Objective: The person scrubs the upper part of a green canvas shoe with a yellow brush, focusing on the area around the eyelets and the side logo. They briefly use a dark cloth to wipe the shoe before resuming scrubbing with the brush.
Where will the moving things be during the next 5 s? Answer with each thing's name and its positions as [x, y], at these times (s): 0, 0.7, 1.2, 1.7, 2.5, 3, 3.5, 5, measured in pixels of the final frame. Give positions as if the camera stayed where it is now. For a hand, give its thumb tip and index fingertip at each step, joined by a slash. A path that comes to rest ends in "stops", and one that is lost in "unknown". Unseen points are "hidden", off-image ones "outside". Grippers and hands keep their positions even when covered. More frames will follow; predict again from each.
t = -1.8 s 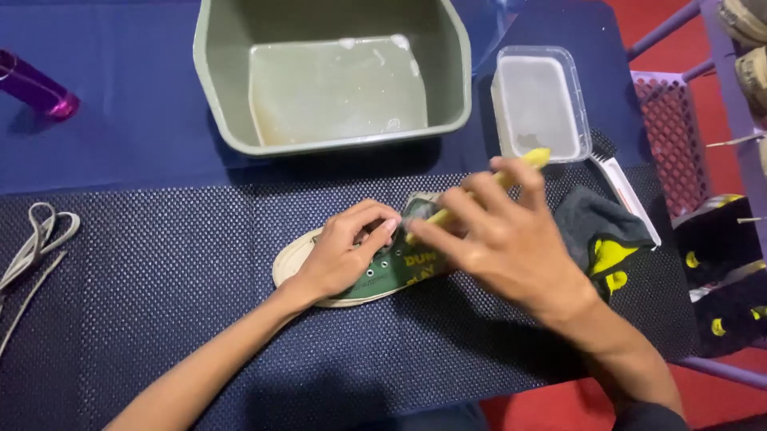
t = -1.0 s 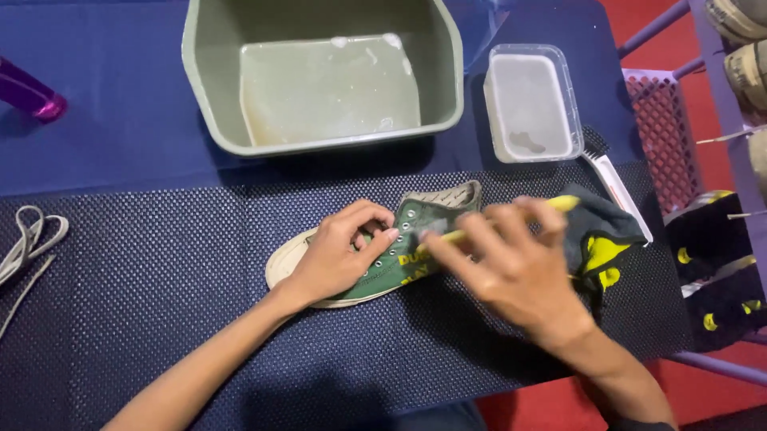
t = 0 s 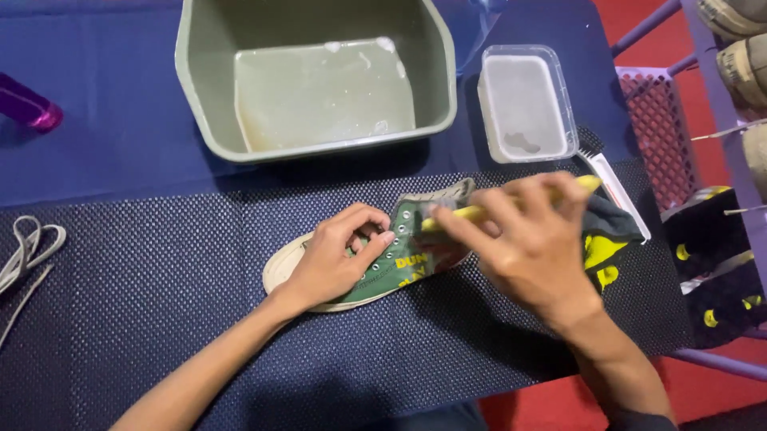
yellow scrubbing brush: [508, 205] [521, 225] [519, 237] [536, 232] [489, 258] [486, 270] [496, 274] [492, 267]
right hand: [476, 204]/[436, 205] [501, 222]/[450, 213] [507, 251]/[459, 223] [523, 243]/[479, 212] [480, 264]/[441, 245] [480, 270]/[441, 257] [486, 275]/[453, 261] [474, 291]/[443, 262]

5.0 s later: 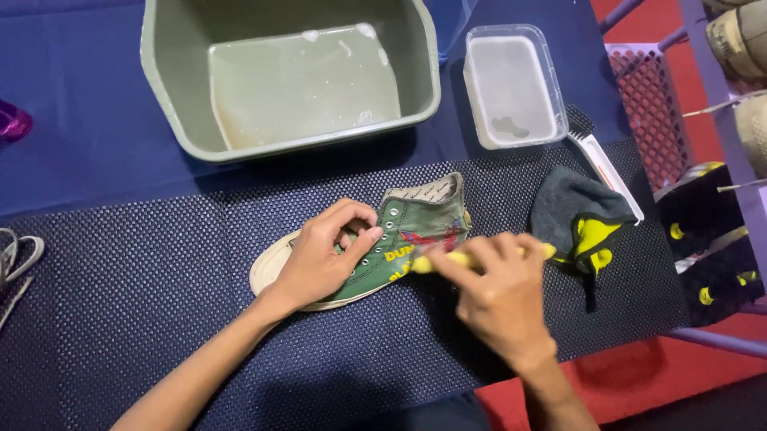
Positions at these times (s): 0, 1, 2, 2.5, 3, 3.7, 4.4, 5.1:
yellow scrubbing brush: [481, 257] [468, 249] [498, 255] [457, 250] [480, 250] [478, 253] [444, 257] [445, 265]
left hand: [378, 231]/[378, 228] [375, 231]/[377, 227] [376, 231]/[376, 228] [374, 231]/[376, 226] [376, 235]/[377, 225] [457, 191]/[439, 201] [458, 177]/[407, 196] [457, 178]/[423, 203]
right hand: [464, 282]/[431, 255] [456, 262]/[420, 246] [479, 252]/[457, 235] [446, 242]/[426, 232] [469, 242]/[454, 227] [480, 249]/[466, 224] [444, 253]/[430, 234] [437, 259]/[432, 231]

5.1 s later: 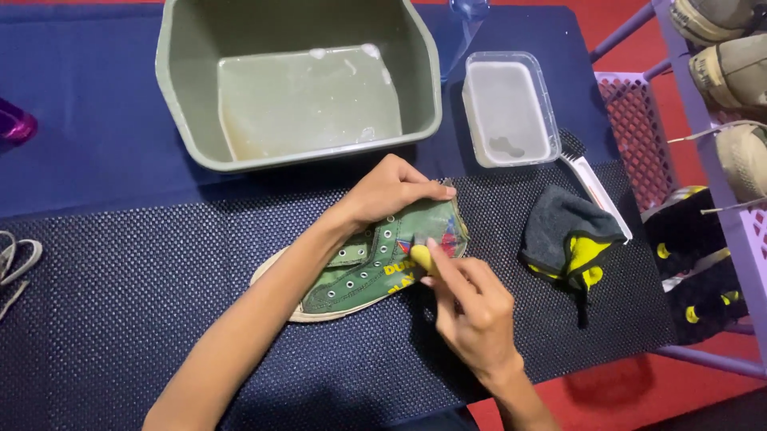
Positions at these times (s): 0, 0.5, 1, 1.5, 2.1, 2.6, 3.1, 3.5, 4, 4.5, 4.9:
yellow scrubbing brush: [443, 277] [444, 276] [456, 273] [454, 259] [437, 266] [434, 257] [428, 257] [459, 242] [459, 241] [447, 242] [424, 268]
left hand: [457, 193]/[424, 216] [456, 192]/[435, 216] [456, 193]/[443, 213] [457, 193]/[439, 215] [460, 195]/[404, 200] [456, 196]/[425, 203] [460, 182]/[429, 205] [457, 183]/[425, 203] [455, 180]/[411, 196] [456, 184]/[420, 204] [455, 182]/[411, 200]
right hand: [435, 271]/[432, 243] [431, 277]/[433, 244] [440, 272]/[450, 242] [441, 266]/[453, 232] [427, 268]/[428, 232] [421, 264]/[429, 224] [415, 263]/[423, 225] [443, 246]/[462, 209] [441, 243]/[463, 207] [427, 248]/[447, 211] [410, 272]/[414, 236]

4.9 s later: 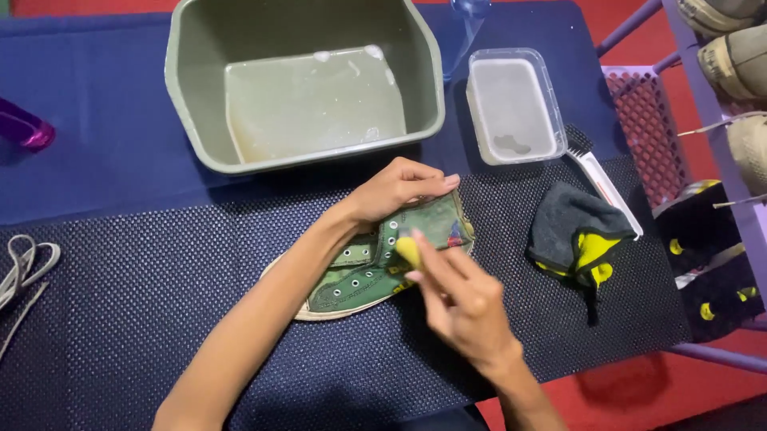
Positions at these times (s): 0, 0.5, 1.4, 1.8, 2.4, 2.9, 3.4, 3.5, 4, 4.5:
yellow scrubbing brush: [429, 269] [448, 254] [468, 241] [471, 241] [462, 247] [453, 249] [445, 264] [441, 276] [466, 280] [456, 284]
left hand: [459, 183]/[414, 202] [459, 184]/[414, 200] [464, 186]/[437, 206] [458, 179]/[434, 202] [454, 183]/[445, 205] [457, 185]/[446, 206] [462, 197]/[452, 205] [461, 193]/[445, 208] [463, 188]/[440, 207] [458, 184]/[435, 203]
right hand: [415, 273]/[418, 237] [435, 258]/[439, 224] [454, 242]/[470, 207] [455, 244]/[471, 208] [446, 252]/[457, 215] [440, 250]/[447, 219] [431, 265]/[435, 242] [432, 274]/[431, 247] [454, 274]/[455, 250] [463, 290]/[441, 265]

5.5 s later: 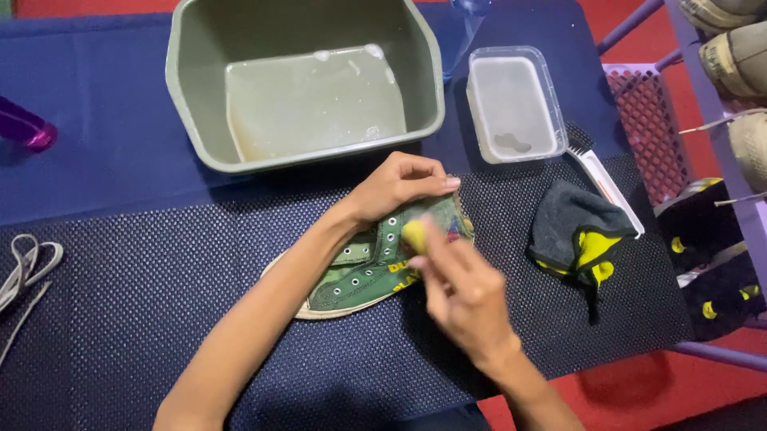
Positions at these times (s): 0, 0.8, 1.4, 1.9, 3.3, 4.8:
yellow scrubbing brush: [433, 255] [431, 254] [476, 233] [454, 244] [449, 247] [433, 264]
left hand: [459, 188]/[448, 202] [454, 179]/[429, 202] [449, 181]/[444, 198] [452, 181]/[446, 197] [449, 180]/[441, 198] [455, 180]/[428, 201]
right hand: [416, 260]/[423, 229] [419, 259]/[420, 228] [462, 235]/[471, 199] [439, 243]/[443, 214] [430, 247]/[437, 219] [418, 266]/[419, 231]

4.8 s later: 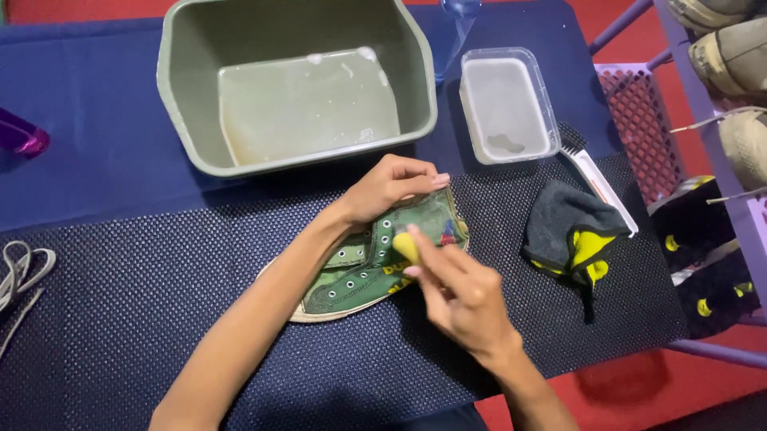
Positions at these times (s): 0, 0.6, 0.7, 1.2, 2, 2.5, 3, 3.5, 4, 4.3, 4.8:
yellow scrubbing brush: [428, 266] [445, 267] [447, 269] [453, 271] [468, 280] [453, 293] [447, 279] [455, 260] [451, 249] [432, 249] [440, 248]
left hand: [448, 181]/[421, 203] [452, 195]/[434, 207] [451, 198]/[432, 207] [451, 192]/[431, 205] [451, 191]/[431, 205] [450, 192]/[431, 205] [450, 192]/[431, 205] [451, 192]/[434, 205] [450, 177]/[417, 199] stops
right hand: [413, 269]/[413, 233] [440, 267]/[435, 237] [435, 271]/[436, 241] [439, 270]/[445, 238] [453, 280]/[457, 246] [443, 294]/[437, 258] [436, 279]/[435, 247] [439, 261]/[459, 228] [453, 257]/[459, 221] [430, 254]/[433, 218] [432, 253]/[443, 217]

